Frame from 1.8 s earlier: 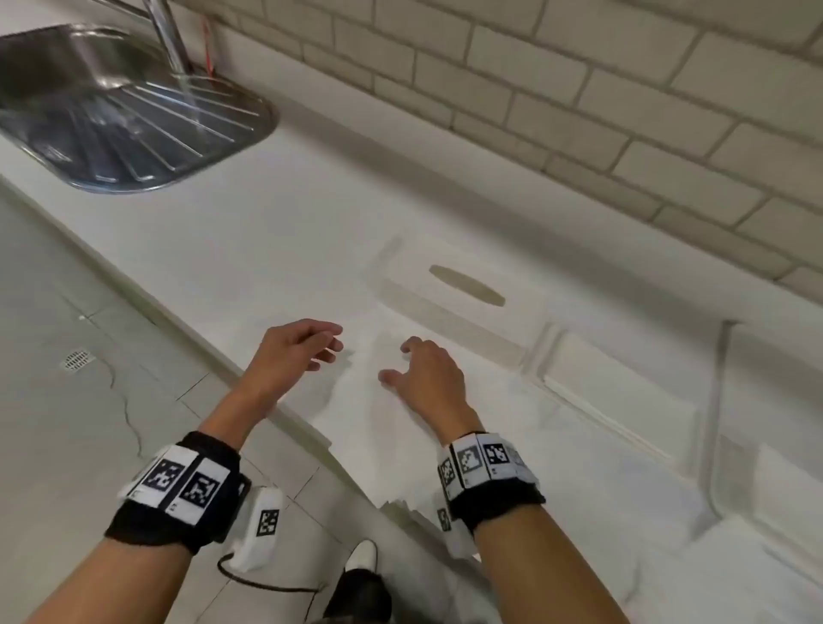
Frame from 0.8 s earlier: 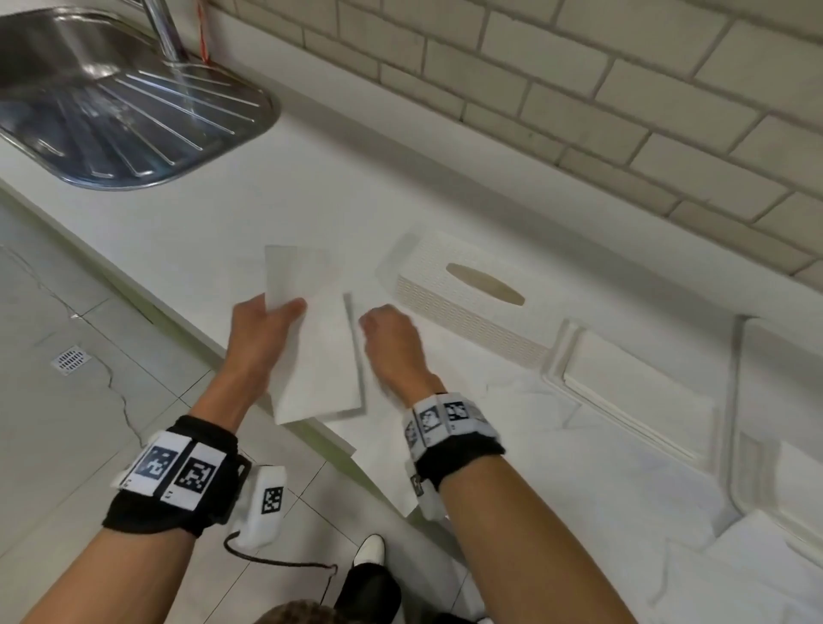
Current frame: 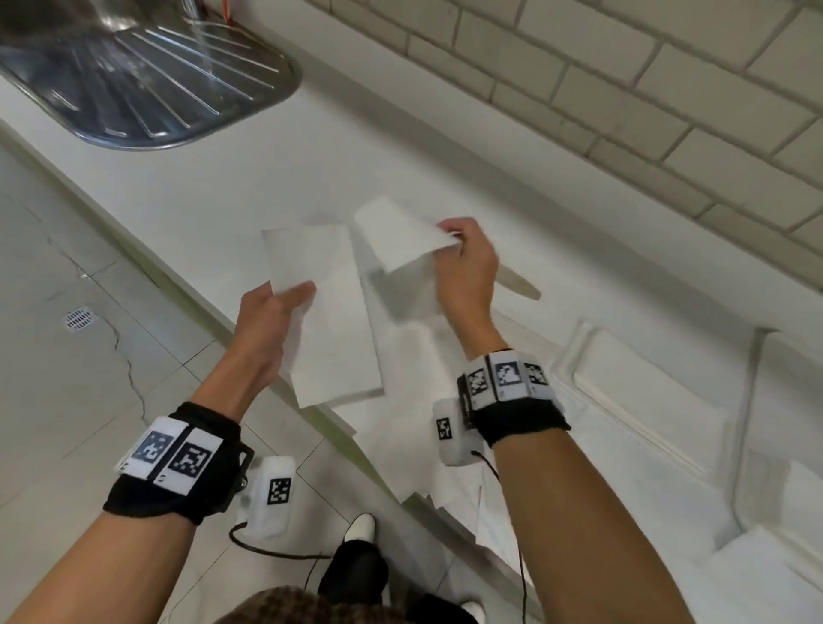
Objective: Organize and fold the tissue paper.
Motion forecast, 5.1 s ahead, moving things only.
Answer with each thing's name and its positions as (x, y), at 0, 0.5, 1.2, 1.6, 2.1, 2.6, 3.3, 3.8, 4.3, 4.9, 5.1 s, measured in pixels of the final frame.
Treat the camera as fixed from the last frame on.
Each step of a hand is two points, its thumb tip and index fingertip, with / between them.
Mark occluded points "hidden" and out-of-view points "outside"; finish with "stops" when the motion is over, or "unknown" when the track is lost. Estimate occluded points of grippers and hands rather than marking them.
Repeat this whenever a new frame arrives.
bunch of white tissues: (325, 315) (404, 312) (368, 314) (368, 311) (420, 329) (388, 302) (399, 263) (438, 321) (409, 300) (461, 305) (467, 314)
left hand: (312, 285)/(315, 279) (397, 274)/(404, 281) (354, 292)/(356, 286) (349, 284)/(356, 268) (439, 297)/(427, 289) (380, 280)/(380, 275) (390, 246)/(401, 245) (431, 283)/(427, 279) (400, 272)/(402, 270) (437, 257)/(464, 268) (469, 295)/(473, 283)
right hand: (444, 251)/(435, 231) (415, 289)/(412, 295) (441, 391)/(435, 388) (502, 277)/(504, 274) (428, 324)/(434, 327) (427, 355)/(458, 341) (505, 277)/(517, 268) (500, 282)/(490, 295) (473, 356)/(480, 351) (485, 281)/(537, 228) (478, 286)/(564, 243)

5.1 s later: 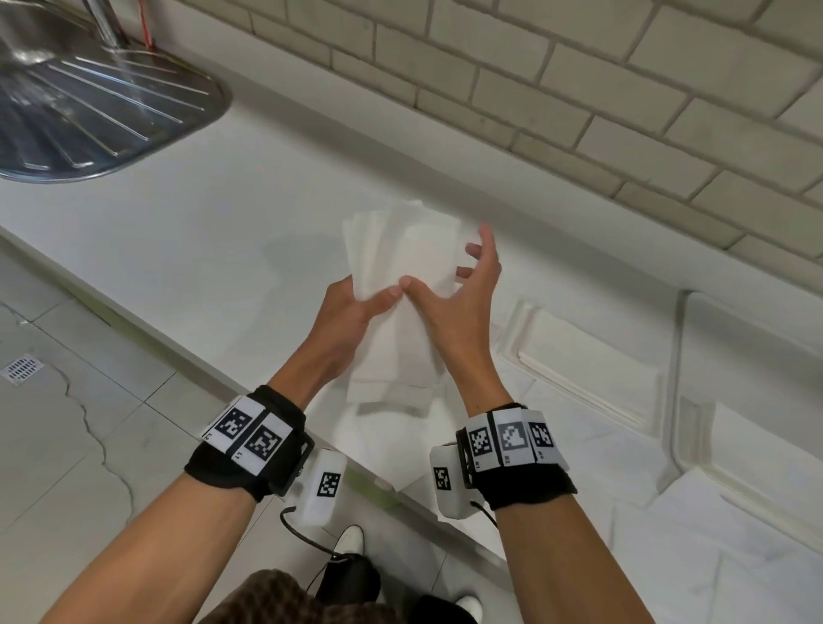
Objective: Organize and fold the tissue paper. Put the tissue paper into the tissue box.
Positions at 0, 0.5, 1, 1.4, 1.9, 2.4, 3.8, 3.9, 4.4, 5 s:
bunch of white tissues: (399, 302) (408, 298) (409, 308) (413, 302) (424, 309) (450, 317) (472, 331) (546, 320) (647, 360) (638, 362)
left hand: (398, 285)/(404, 274) (402, 307)/(395, 278) (398, 320)/(394, 283) (393, 303)/(395, 277) (401, 312)/(403, 292) (383, 317)/(386, 294) (386, 314)/(390, 300) (444, 298)/(447, 280) (560, 327)/(550, 302) (549, 332)/(537, 309)
right hand: (406, 275)/(479, 228) (411, 304)/(416, 285) (410, 310)/(413, 290) (414, 295)/(416, 283) (436, 290)/(440, 272) (498, 299)/(495, 290) (509, 341)/(502, 339) (572, 334)/(574, 333) (664, 376)/(675, 368) (649, 391)/(664, 382)

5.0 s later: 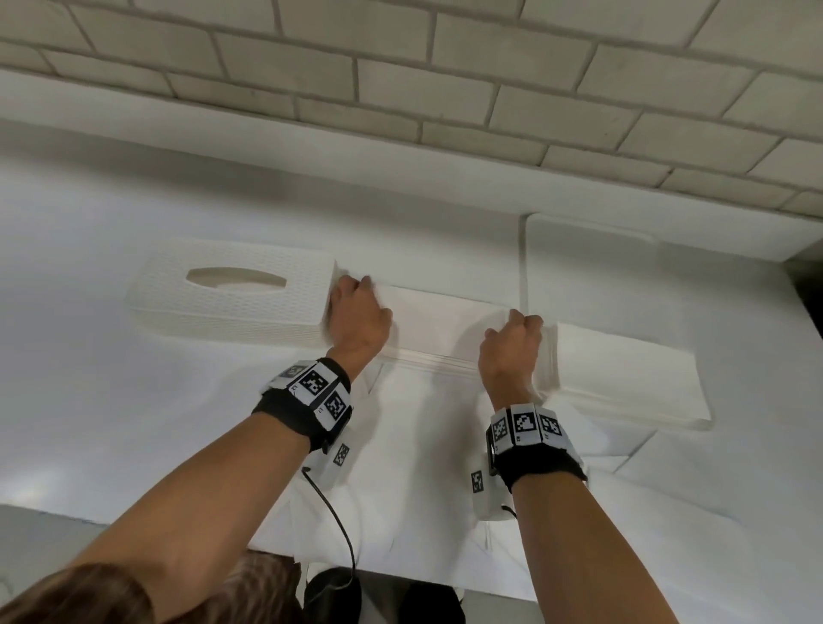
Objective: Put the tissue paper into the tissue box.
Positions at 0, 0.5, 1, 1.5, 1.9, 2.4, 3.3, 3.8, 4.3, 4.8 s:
bunch of white tissues: (440, 324) (313, 431) stops
bunch of white tissues: hidden (333, 448) (298, 390) (204, 398) (187, 391) (256, 404) (215, 347) (291, 397) (275, 381) (300, 400)
left hand: (385, 308)/(369, 288) (266, 350)/(275, 335) (201, 331)/(268, 340) (191, 376)/(199, 369) (157, 359)/(175, 352) (243, 353)/(265, 348) (205, 317)/(215, 304) (282, 367)/(291, 355) (254, 350)/(264, 336) (293, 336)/(320, 333)
right hand: (497, 334)/(511, 319) (336, 449)/(322, 400) (301, 352)/(318, 352) (339, 408)/(356, 362) (324, 378)/(331, 369) (282, 313)/(297, 306) (298, 355)/(296, 327) (364, 341)/(366, 330) (402, 400)/(415, 373) (312, 344)/(300, 321)

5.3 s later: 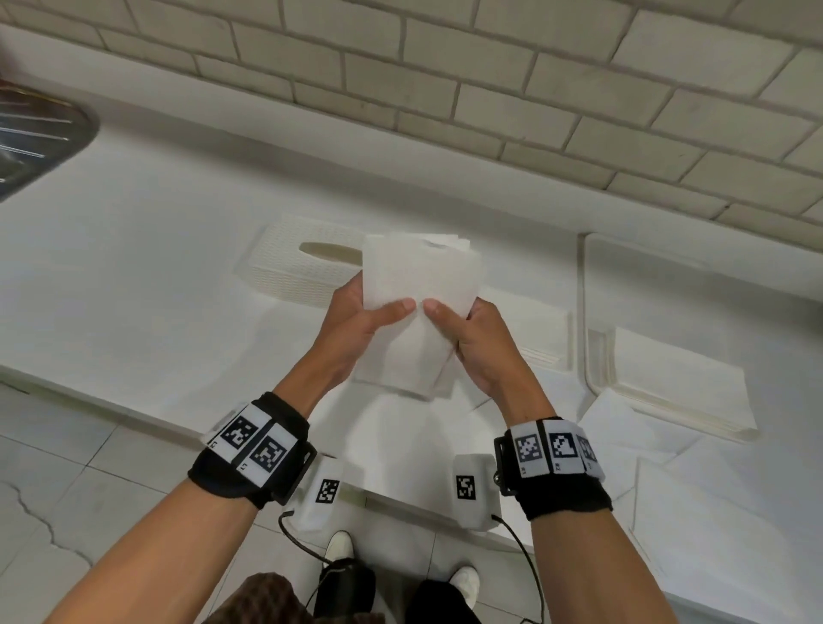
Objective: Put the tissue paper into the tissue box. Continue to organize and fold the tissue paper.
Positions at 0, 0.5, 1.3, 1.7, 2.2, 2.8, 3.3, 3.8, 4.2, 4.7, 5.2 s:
bunch of white tissues: (415, 313) (422, 337) (425, 347) (437, 337) (417, 356) (417, 358) (494, 317) (540, 295) (530, 300) (549, 317) (549, 317)
left hand: (413, 301)/(404, 274) (407, 330)/(411, 303) (413, 331)/(413, 316) (381, 329)/(381, 309) (373, 349)/(377, 329) (365, 354)/(368, 332) (420, 297)/(418, 296) (469, 283)/(456, 265) (461, 296)/(451, 281) (481, 293)/(486, 283) (512, 402)/(503, 399)
right hand: (424, 302)/(422, 295) (412, 336)/(416, 318) (442, 308)/(443, 295) (488, 311)/(480, 308) (456, 367)/(455, 347) (463, 376)/(458, 355) (537, 328)/(541, 323) (564, 313)/(579, 306) (549, 325)/(563, 320) (528, 397)/(556, 366) (530, 383)/(534, 359)

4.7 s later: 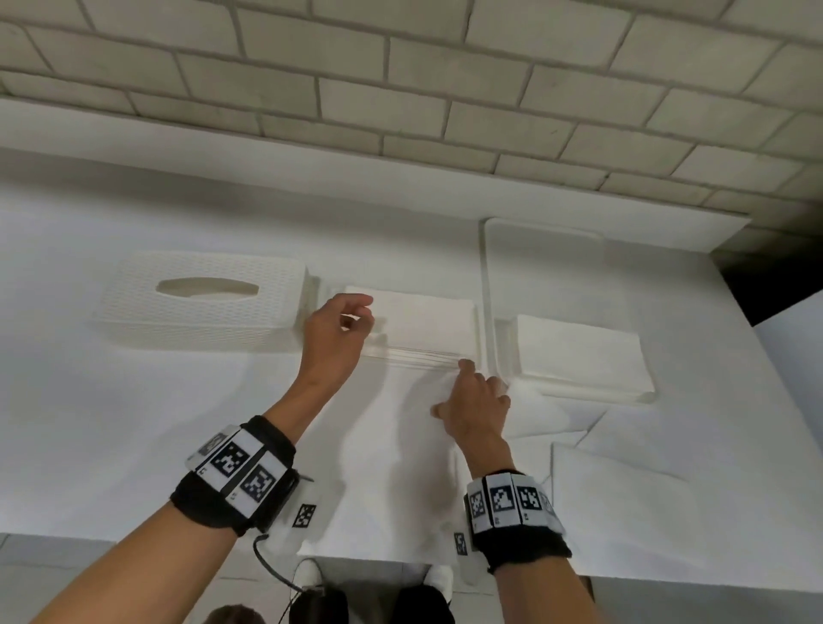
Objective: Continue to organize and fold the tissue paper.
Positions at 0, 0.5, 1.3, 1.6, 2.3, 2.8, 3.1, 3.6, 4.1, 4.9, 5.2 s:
bunch of white tissues: (418, 431) (414, 417) (392, 409) (432, 406) (368, 387) (393, 353) (471, 404) (447, 399) (455, 391) (444, 366) (440, 371)
left hand: (364, 309)/(369, 297) (417, 418)/(408, 416) (398, 386)/(397, 388) (409, 359)/(434, 369) (362, 358)/(370, 352) (381, 329)/(383, 331) (469, 350)/(479, 356) (446, 371)/(459, 358) (443, 356)/(457, 342) (441, 366)/(437, 341) (439, 379)/(435, 346)
right hand: (439, 404)/(464, 365) (432, 395)/(433, 368) (459, 408)/(463, 408) (474, 344)/(477, 345) (408, 446)/(406, 435) (509, 344)/(517, 336) (497, 378)/(502, 378) (524, 427)/(548, 405) (497, 394)/(509, 377) (459, 368)/(463, 345) (441, 383)/(451, 350)

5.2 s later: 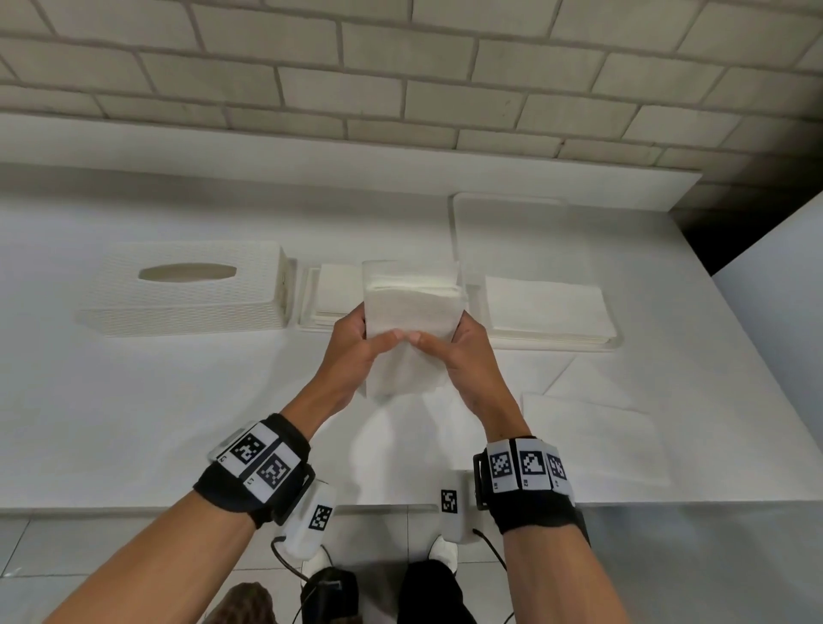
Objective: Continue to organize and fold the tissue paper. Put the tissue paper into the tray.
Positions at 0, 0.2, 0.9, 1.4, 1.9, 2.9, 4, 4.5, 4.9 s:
bunch of white tissues: (411, 328) (411, 334) (412, 337) (403, 345) (385, 332) (358, 359) (383, 265) (381, 288) (394, 289)
left hand: (407, 330)/(402, 301) (404, 334)/(397, 298) (400, 343)/(395, 305) (412, 332)/(409, 321) (343, 328)/(346, 309) (312, 362)/(315, 346) (333, 262)/(331, 249) (332, 288)/(325, 286) (411, 252)/(413, 234)
right hand: (410, 333)/(418, 305) (411, 331)/(420, 304) (416, 339)/(418, 315) (424, 319)/(423, 314) (427, 322)/(425, 307) (408, 364)/(399, 353) (437, 263)/(450, 252) (430, 289)/(441, 279) (499, 281)/(506, 271)

